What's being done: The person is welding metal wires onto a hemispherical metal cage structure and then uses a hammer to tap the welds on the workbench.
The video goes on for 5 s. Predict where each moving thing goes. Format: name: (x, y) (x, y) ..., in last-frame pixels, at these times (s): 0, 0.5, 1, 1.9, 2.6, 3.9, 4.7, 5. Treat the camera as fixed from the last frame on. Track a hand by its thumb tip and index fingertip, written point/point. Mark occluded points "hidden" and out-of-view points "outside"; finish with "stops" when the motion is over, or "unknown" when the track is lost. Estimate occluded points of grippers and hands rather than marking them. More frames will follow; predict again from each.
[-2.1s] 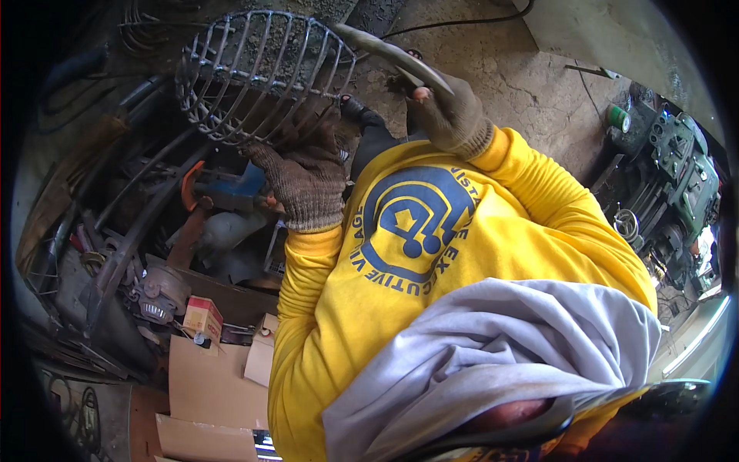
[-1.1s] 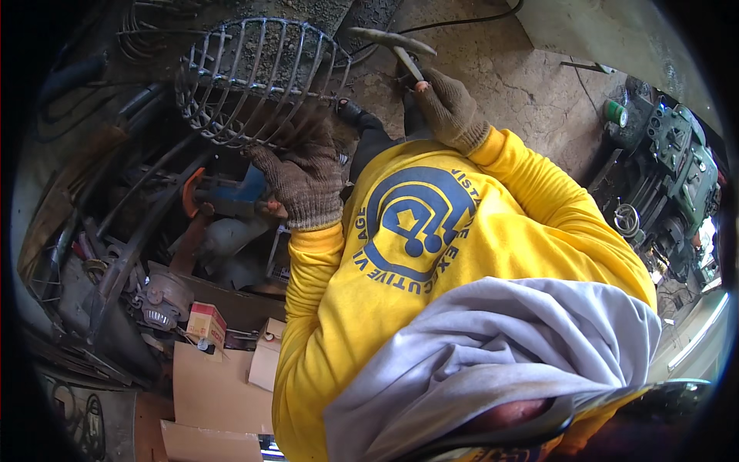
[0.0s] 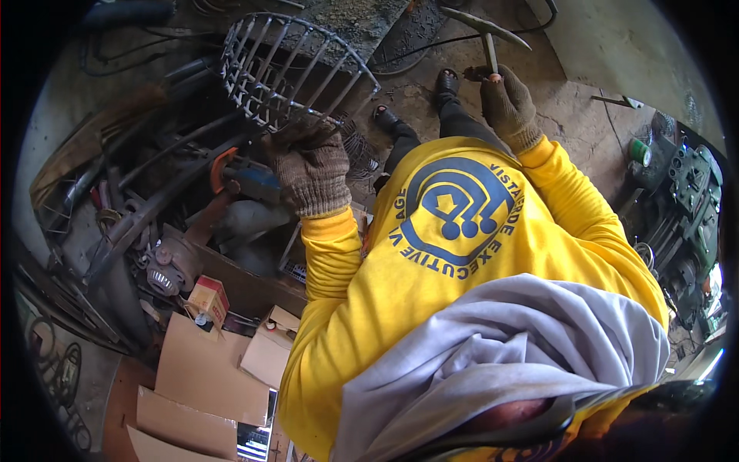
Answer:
hemispherical metal wire cage: (294, 72) (295, 52) (298, 49) (271, 88) (348, 83) (334, 86) (342, 84) (342, 84)
metal chipping hammer: (487, 37) (449, 51) (402, 41) (459, 18) (440, 40) (428, 56) (435, 69) (429, 69)
left hand: (261, 133)/(278, 127) (258, 111)/(280, 92) (265, 118)/(296, 88) (231, 143)/(246, 120) (310, 115)/(300, 111) (275, 107)/(272, 100) (287, 103)/(283, 100) (286, 104)/(283, 100)
right hand: (490, 76)/(475, 76) (463, 89)/(451, 90) (426, 77)/(425, 73) (471, 62)/(460, 64) (458, 81)/(450, 80) (451, 94)/(449, 83) stops

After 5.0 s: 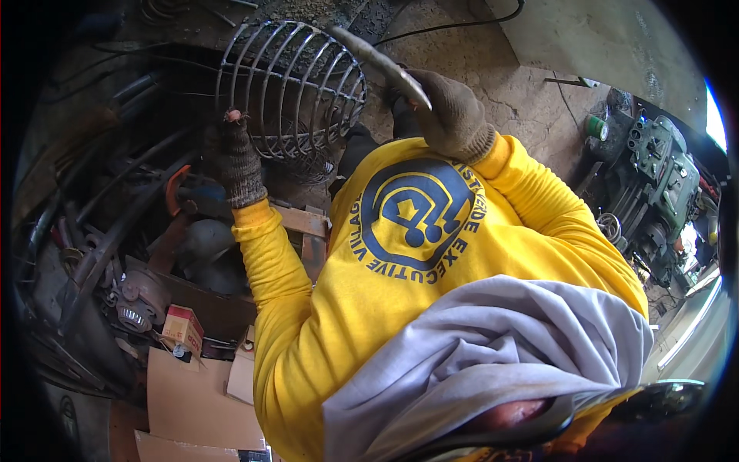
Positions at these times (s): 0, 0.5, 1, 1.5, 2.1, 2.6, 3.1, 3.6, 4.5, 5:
hemispherical metal wire cage: (291, 89) (295, 85) (295, 91) (298, 89) (276, 95) (275, 83) (276, 85) (275, 84) (267, 85) (290, 92)
metal chipping hammer: (385, 67) (418, 43) (387, 72) (379, 79) (426, 41) (395, 71) (370, 63) (390, 79) (421, 35) (434, 28)
left hand: (234, 117)/(231, 112) (247, 118)/(239, 121) (241, 130)/(225, 122) (241, 128)/(225, 122) (240, 130)/(223, 122) (245, 127)/(217, 119) (235, 130)/(215, 117) (234, 129)/(215, 114) (252, 123)/(222, 119) (220, 140)/(222, 139)
right hand: (404, 96)/(403, 80) (428, 84)/(421, 75) (412, 102)/(411, 88) (411, 108)/(411, 87) (434, 85)/(429, 75) (407, 98)/(402, 80) (402, 95)/(403, 77) (411, 105)/(406, 87) (429, 79)/(423, 73) (439, 72)/(428, 67)

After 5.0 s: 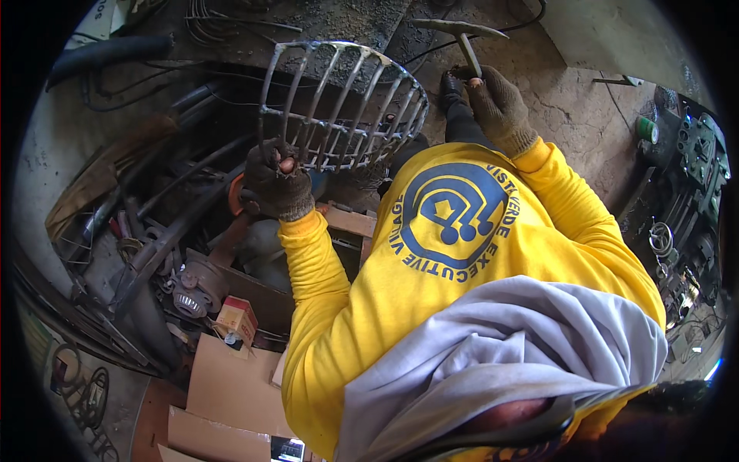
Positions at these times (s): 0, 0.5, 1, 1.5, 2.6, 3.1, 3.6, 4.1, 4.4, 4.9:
hemispherical metal wire cage: (338, 106) (357, 104) (365, 104) (367, 102) (358, 114) (362, 116) (373, 92) (382, 96) stops
metal chipping hammer: (462, 38) (415, 44) (388, 47) (387, 50) (445, 7) (428, 10) (422, 23) (402, 54) (407, 53) (408, 35)
left hand: (277, 149)/(279, 147) (314, 124)/(305, 130) (312, 117)/(310, 121) (316, 120)/(313, 121) (300, 163)/(292, 151) (310, 166)/(295, 154) (338, 119)/(322, 109) (335, 117)/(326, 104) (339, 118)/(331, 112) (336, 118)/(327, 107)
right hand: (472, 80)/(463, 76) (443, 82)/(443, 69) (424, 87)/(425, 69) (419, 89)/(419, 70) (462, 50)/(460, 50) (452, 54)/(452, 49) (450, 73)/(447, 58) (438, 93)/(434, 65) (439, 96)/(436, 66) (438, 90)/(436, 61)

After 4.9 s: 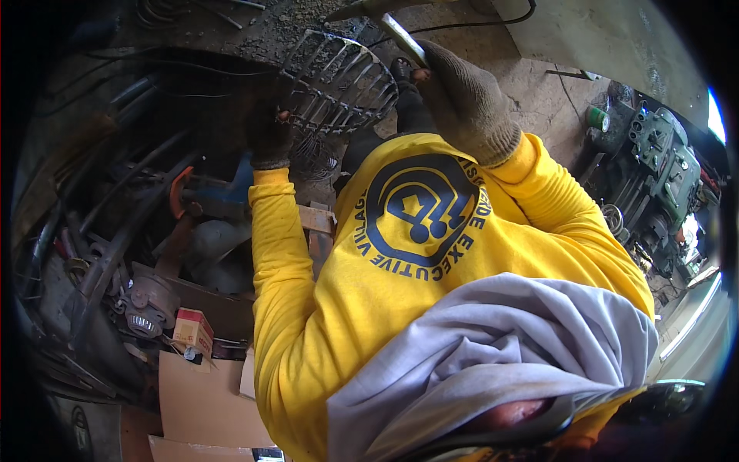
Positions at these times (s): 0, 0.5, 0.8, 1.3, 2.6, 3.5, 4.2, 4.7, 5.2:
hemispherical metal wire cage: (337, 82) (338, 81) (337, 80) (334, 79) (316, 94) (322, 88) (334, 84) (340, 84) (341, 84)
metal chipping hammer: (385, 18) (377, 21) (381, 20) (374, 18) (452, 34) (369, 44) (418, 3) (375, 21) (378, 25)
left hand: (285, 108)/(275, 96) (287, 106)/(277, 95) (291, 106)/(280, 99) (293, 108)/(275, 92) (264, 121)/(256, 108) (275, 116)/(260, 96) (299, 113)/(281, 94) (301, 113)/(287, 113) (302, 113)/(287, 111)
right hand: (411, 79)/(411, 48) (411, 79)/(409, 46) (414, 77)/(412, 43) (411, 75)/(407, 47) (457, 74)/(445, 65) (400, 83)/(400, 61) (434, 61)/(428, 32) (417, 75)/(413, 34) (419, 80)/(414, 37)

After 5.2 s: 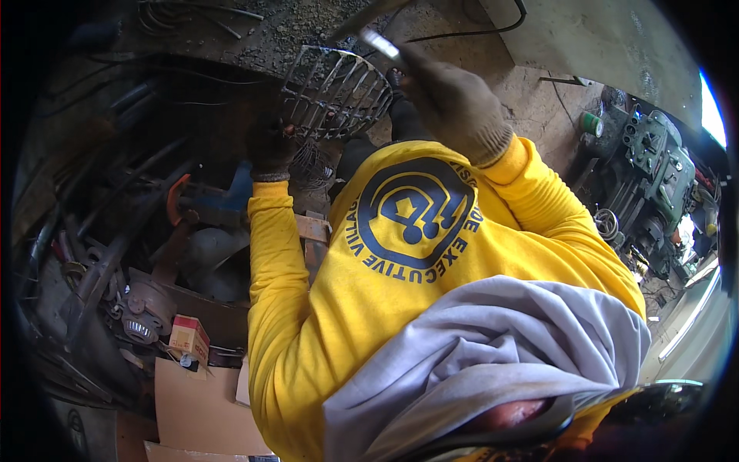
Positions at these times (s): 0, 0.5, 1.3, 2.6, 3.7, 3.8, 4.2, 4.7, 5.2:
hemispherical metal wire cage: (335, 92) (331, 93) (330, 92) (256, 134) (233, 182) (238, 169) (257, 134) (282, 114) (276, 98)
welding electrode holder with cable: hidden hidden hidden hidden hidden hidden hidden (358, 6) outside
left hand: (297, 120)/(282, 118) (296, 122)/(281, 117) (298, 122)/(278, 111) (212, 173)/(194, 175) (201, 219)/(179, 221) (205, 220)/(182, 225) (204, 169)/(204, 164) (248, 135)/(237, 129) (236, 122)/(230, 113)

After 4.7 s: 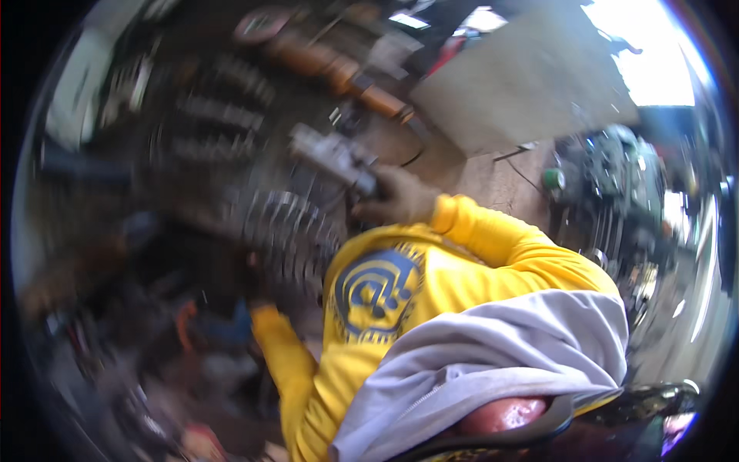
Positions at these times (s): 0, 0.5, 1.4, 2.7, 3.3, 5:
hemispherical metal wire cage: (289, 234) (283, 220) (298, 225) (302, 216) (301, 218) hidden
welding electrode holder with cable: (335, 159) (346, 152) (347, 158) (328, 177) (323, 178) (327, 169)
left hand: (262, 250)/(253, 243) (252, 237)/(247, 229) (262, 243)/(253, 231) (265, 238)/(263, 234) stops
right hand: (364, 213)/(363, 179) (358, 201)/(360, 185) (356, 198)/(363, 181) (348, 213)/(357, 187) (343, 213)/(349, 186) (347, 202)/(343, 173)

